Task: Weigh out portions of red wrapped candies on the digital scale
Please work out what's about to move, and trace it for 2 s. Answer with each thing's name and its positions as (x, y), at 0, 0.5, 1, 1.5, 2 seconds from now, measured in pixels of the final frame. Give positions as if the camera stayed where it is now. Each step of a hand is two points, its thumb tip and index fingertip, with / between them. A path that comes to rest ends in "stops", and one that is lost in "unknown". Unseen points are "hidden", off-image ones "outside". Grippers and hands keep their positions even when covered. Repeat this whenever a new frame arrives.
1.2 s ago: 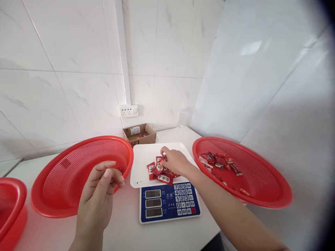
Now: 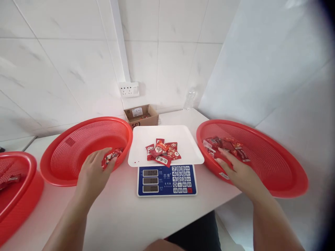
left hand: (116, 158)/(114, 149) (58, 163)/(51, 157) (134, 162)/(136, 150) (173, 159)/(169, 145) (172, 161)/(169, 147)
right hand: (219, 157)/(218, 149) (219, 159)/(215, 152) (218, 159)/(214, 153) (218, 161)/(214, 156) (219, 161)/(214, 156)

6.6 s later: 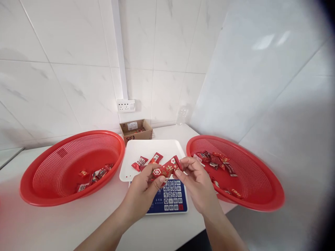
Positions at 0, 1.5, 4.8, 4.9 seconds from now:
red plastic basket: (73, 167) (73, 167) (65, 169) (70, 168)
large red packet with round white motifs: (166, 169) (170, 186) (164, 172) (163, 172)
left hand: (164, 175)/(164, 169) (155, 198)/(156, 195) (93, 189)/(98, 177) (97, 186)/(101, 174)
right hand: (177, 168)/(180, 163) (172, 182)/(171, 184) (166, 179)/(163, 170) (163, 182)/(158, 171)

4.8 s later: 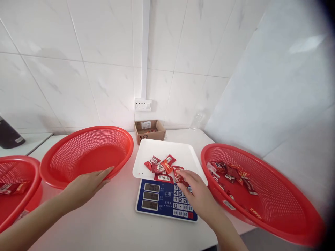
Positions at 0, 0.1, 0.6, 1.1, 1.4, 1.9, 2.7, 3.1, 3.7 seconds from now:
red plastic basket: (87, 157) (91, 156) (95, 156) stops
large red packet with round white motifs: (178, 175) (177, 175) (175, 173) (178, 173) (178, 174) (176, 176) (99, 170) stops
small red candy packet with white label: (154, 162) (154, 162) (154, 162) (135, 146) (115, 161) stops
left hand: (109, 179)/(113, 169) (112, 177)/(116, 167) (152, 164)/(156, 161) (134, 149)/(139, 147) (149, 165)/(151, 158) (180, 179)/(183, 167) (152, 165)/(154, 158) (162, 172)/(166, 165) (163, 156)/(163, 152)
right hand: (179, 183)/(175, 173) (175, 185)/(171, 174) (173, 179)/(166, 177) (176, 179)/(170, 178) (178, 173)/(172, 172) (185, 175)/(178, 172) (169, 172)/(160, 157) (170, 170)/(166, 160) (163, 160)/(158, 155)

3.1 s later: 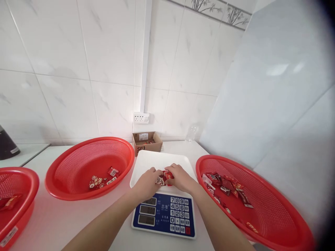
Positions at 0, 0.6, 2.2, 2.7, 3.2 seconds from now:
bunch of red wrapped candies: (164, 178) (159, 177) hidden (112, 174) (112, 174)
left hand: (159, 183)/(164, 176) (160, 166)/(161, 163) unknown
right hand: (167, 182)/(163, 171) (160, 170)/(156, 166) (219, 203)/(212, 183) (217, 202)/(209, 191) (228, 182)/(226, 176)

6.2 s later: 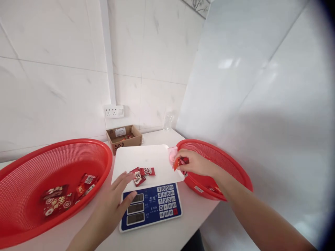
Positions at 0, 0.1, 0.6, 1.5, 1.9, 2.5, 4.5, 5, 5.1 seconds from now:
pink candy packet: (173, 154) (159, 162) (125, 174) (113, 173) (139, 195) (149, 186) (150, 183) stops
handful of red and orange candies: (179, 164) (167, 173) (143, 179) (153, 172) stops
left hand: (133, 190)/(136, 176) (136, 191)/(136, 172) (125, 177)/(127, 166) (115, 175)/(116, 165) (134, 197)/(138, 180) (133, 189)/(135, 189) (92, 174)/(91, 169) (96, 174)/(95, 171) (96, 173)/(96, 171)
right hand: (180, 168)/(177, 166) (167, 178)/(163, 176) (139, 186)/(138, 179) (146, 160)/(146, 153) (145, 188)/(142, 181) (163, 188)/(157, 191) unknown

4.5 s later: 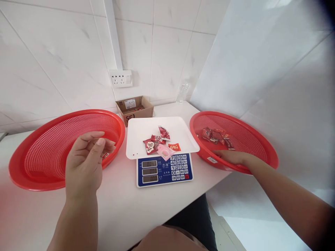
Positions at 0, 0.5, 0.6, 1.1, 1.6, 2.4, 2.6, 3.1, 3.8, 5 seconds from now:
slim red and orange candy: hidden hidden (219, 149) (210, 126) (166, 131) (156, 135) (164, 131) (219, 133) hidden hidden
left hand: (104, 140)/(102, 135) (108, 139)/(107, 136) (108, 139)/(107, 137) (111, 140)/(109, 138) (113, 141)/(112, 138) (115, 142)/(114, 139) (115, 141)/(113, 138) (78, 138)/(77, 134) (91, 138)/(91, 135) (99, 139)/(99, 137)

